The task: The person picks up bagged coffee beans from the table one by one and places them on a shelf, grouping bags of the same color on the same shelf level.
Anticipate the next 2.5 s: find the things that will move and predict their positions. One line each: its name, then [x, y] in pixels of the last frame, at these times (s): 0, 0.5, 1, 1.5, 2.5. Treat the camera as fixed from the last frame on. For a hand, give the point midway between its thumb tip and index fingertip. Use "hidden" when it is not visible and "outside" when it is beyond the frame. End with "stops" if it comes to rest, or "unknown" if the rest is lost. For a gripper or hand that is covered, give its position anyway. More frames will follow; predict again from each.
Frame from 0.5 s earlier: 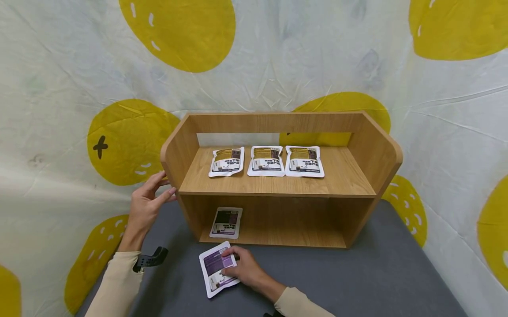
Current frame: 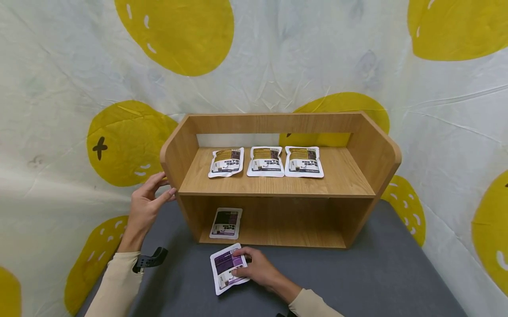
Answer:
purple and white coffee bean bag: [230, 269] [234, 265] [241, 256] [250, 247] [260, 232]
right hand: [237, 266] [244, 266] [253, 261] [261, 253] [272, 240]

